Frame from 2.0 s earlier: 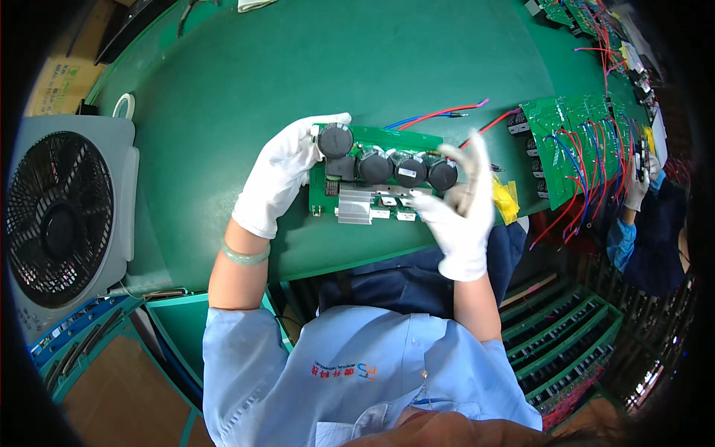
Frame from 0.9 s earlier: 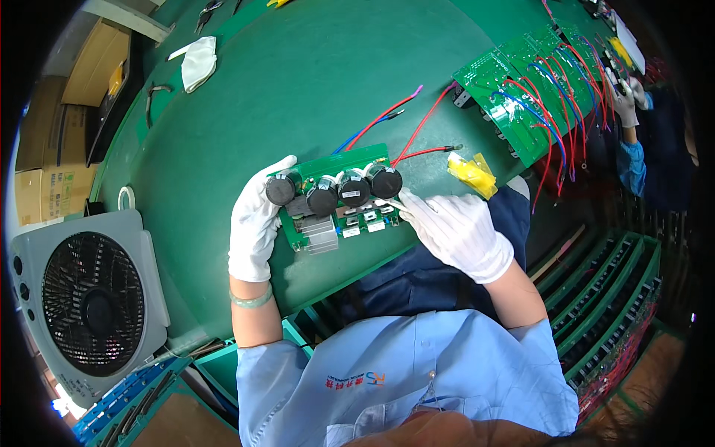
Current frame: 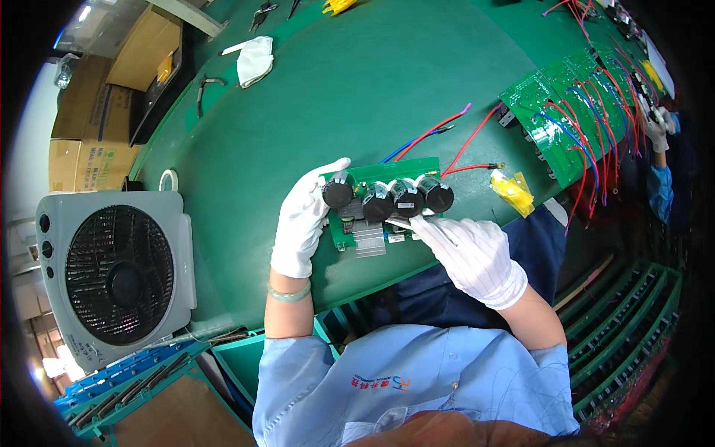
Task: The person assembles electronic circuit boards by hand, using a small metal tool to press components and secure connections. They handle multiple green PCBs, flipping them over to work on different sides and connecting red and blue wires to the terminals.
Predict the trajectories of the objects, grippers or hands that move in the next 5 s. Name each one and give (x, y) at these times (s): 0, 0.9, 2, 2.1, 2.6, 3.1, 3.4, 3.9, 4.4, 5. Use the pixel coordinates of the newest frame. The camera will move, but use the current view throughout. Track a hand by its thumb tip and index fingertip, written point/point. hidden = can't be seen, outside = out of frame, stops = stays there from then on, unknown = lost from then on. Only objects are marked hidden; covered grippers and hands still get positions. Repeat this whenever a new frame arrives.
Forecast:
green circuit board with capacitors and wires: (382, 205) (383, 195) (361, 183) (320, 145) (242, 102) (281, 156) (291, 161) (291, 161) (338, 194) (380, 195)
small metal blade tool with white handle: (407, 225) (439, 240) (488, 270) (491, 269) (510, 272) (496, 238) (449, 97) (379, 300) (476, 257) (475, 254)
left hand: (326, 195)/(337, 164) (328, 187)/(331, 159) (305, 219)/(343, 189) (288, 202)/(294, 159) (228, 136)/(193, 123) (283, 195)/(289, 173) (274, 232)/(263, 208) (258, 186)/(235, 178) (319, 214)/(322, 161) (317, 163)/(329, 144)
right hand: (442, 247)/(421, 219) (458, 258)/(463, 235) (492, 287)/(502, 272) (495, 288)/(504, 272) (506, 289)/(515, 277) (484, 258)/(475, 244) (445, 112)/(428, 101) (378, 308)/(376, 317) (470, 283)/(455, 289) (544, 234)/(540, 214)

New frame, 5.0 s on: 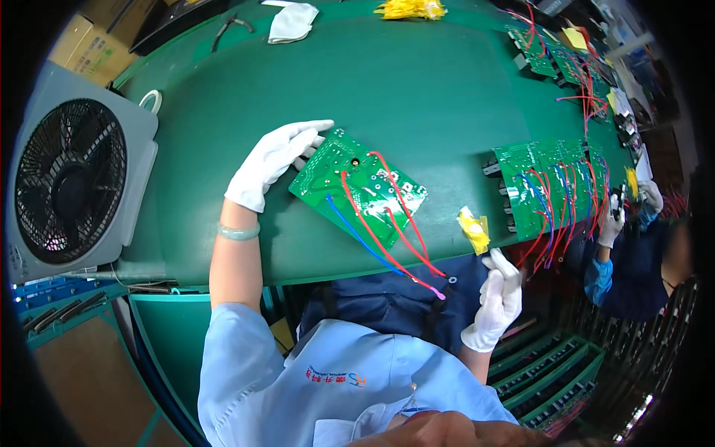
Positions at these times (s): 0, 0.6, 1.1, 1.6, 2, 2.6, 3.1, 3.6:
green circuit board with capacitors and wires: (357, 192) (359, 200) (361, 200) (366, 199) (369, 199) (371, 201) (372, 200) (376, 193)
small metal blade tool with white handle: (428, 272) (427, 270) (418, 284) (419, 287) (425, 287) (421, 286) (422, 284) (422, 276)
left hand: (317, 141)/(329, 128) (325, 149)/(331, 144) (327, 148)/(334, 143) (328, 140)/(340, 143) (328, 138)/(336, 148) (327, 149)/(338, 149) (325, 149)/(337, 144) (341, 156)/(347, 147)
right hand: (492, 273)/(494, 256) (413, 274)/(409, 257) (399, 289)/(395, 266) (388, 291)/(397, 277) (396, 291)/(404, 273) (394, 289)/(401, 271) (395, 286)/(403, 269) (398, 279)/(400, 265)

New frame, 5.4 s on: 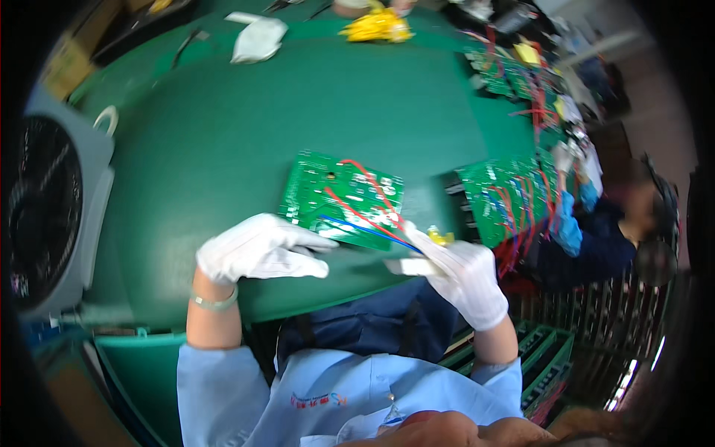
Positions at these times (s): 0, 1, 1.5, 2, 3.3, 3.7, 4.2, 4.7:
green circuit board with capacitors and wires: (344, 201) (489, 127) stops
green circuit board with capacitors and wires: (489, 73) (489, 73) (489, 73) (489, 74) (337, 184) (319, 213) (307, 237) (326, 228)
small metal blade tool with white handle: (411, 266) (503, 162) (530, 109) hidden (454, 230) (498, 271) (380, 292) (397, 225)
left hand: (322, 275)/(328, 244) (322, 205)/(319, 179) (311, 201)/(312, 188) (301, 204)/(305, 194) (310, 192)/(318, 153) (319, 246)/(308, 216) (299, 202)/(306, 171) (310, 207)/(303, 173)
right hand: (422, 263)/(410, 226) (503, 165)/(505, 151) (524, 111)/(519, 112) (492, 64)/(488, 62) (436, 230)/(427, 211) (488, 262)/(479, 243) (382, 303)/(388, 268) (392, 240)/(406, 217)

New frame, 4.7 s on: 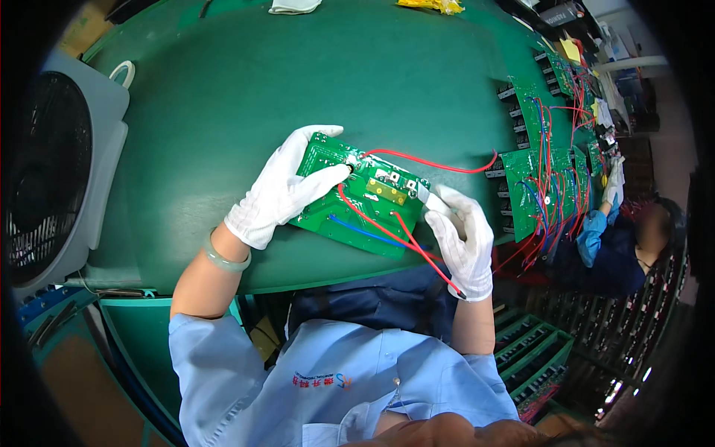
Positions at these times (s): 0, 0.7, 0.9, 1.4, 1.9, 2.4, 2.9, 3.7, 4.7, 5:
small metal blade tool with white handle: (433, 201) (422, 222) (418, 219) (416, 211) (416, 208) (416, 206) (417, 203) (411, 200) hidden hidden
strip of yellow tape: (387, 191) (387, 191) (387, 191) (385, 188) (454, 158) (472, 225) hidden hidden hidden hidden
right hand: (426, 217)/(444, 193) (424, 239)/(438, 224) (422, 238)/(436, 222) (416, 223)/(423, 188) (482, 205)/(475, 164) (476, 272)/(485, 239) (413, 221)/(427, 204) (413, 214)/(416, 183) (428, 213)/(412, 179) (423, 218)/(399, 176)

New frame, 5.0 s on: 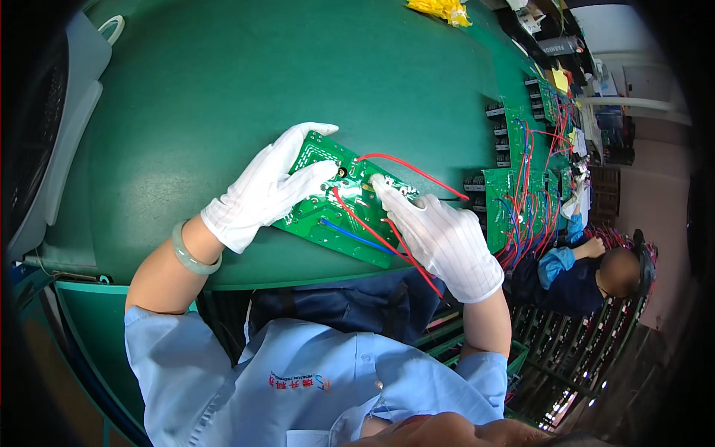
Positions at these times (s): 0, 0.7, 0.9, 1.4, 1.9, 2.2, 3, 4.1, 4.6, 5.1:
green circuit board with capacitors and wires: (344, 201) (343, 200) (342, 200) (348, 215) (345, 217) (347, 216) (347, 219) (347, 219) (341, 215) (332, 188)
small metal blade tool with white handle: hidden hidden hidden hidden (430, 262) (412, 247) (402, 251) (383, 260) (402, 248) (452, 239)
left hand: (328, 169)/(332, 136) (331, 169)/(334, 137) (324, 165)/(328, 139) (307, 149)/(324, 141) (303, 150)/(319, 144) (307, 147)/(325, 144) (310, 168)/(324, 147) (314, 170)/(330, 150) (311, 147)/(331, 146) (290, 137)/(304, 121)
right hand: (403, 225)/(387, 180) (418, 204)/(399, 162) (448, 221)/(446, 183) (441, 271)/(453, 244) (412, 264)/(430, 235) (401, 259)/(409, 234) (395, 261)/(412, 250) (379, 270)/(396, 263) (402, 256)/(413, 245) (475, 242)/(499, 221)

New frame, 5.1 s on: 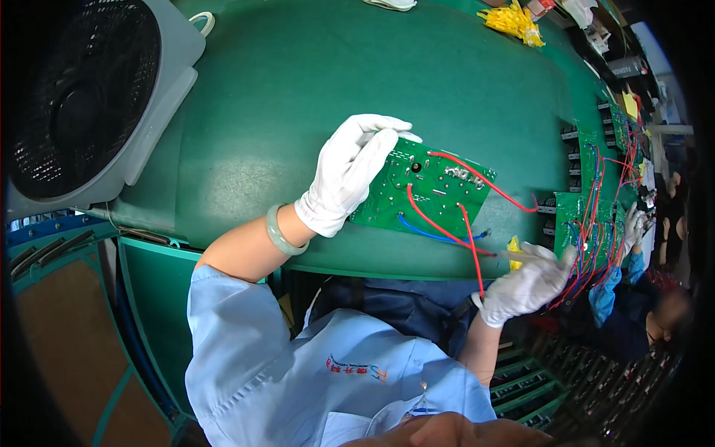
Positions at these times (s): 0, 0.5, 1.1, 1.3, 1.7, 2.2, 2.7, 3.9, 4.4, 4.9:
small metal blade tool with white handle: (521, 257) (488, 247) (437, 231) (435, 233) (455, 255) (386, 256) (418, 263) (416, 264) (410, 269) (409, 272)
left hand: (386, 139)/(399, 127) (385, 138)/(400, 124) (388, 141)/(401, 128) (391, 143)/(402, 130) (385, 128)/(395, 120) (385, 127)/(401, 122) (372, 117)/(400, 122) (392, 140)/(393, 142) (389, 141)/(382, 140) (377, 121)/(377, 126)
right hand: (540, 262)/(565, 245) (520, 277)/(535, 263) (453, 248)/(457, 228) (447, 253)/(455, 235) (461, 260)/(462, 257) (400, 260)/(404, 248) (410, 278)/(416, 264) (408, 278)/(416, 260) (405, 281)/(409, 259) (404, 283)/(409, 261)

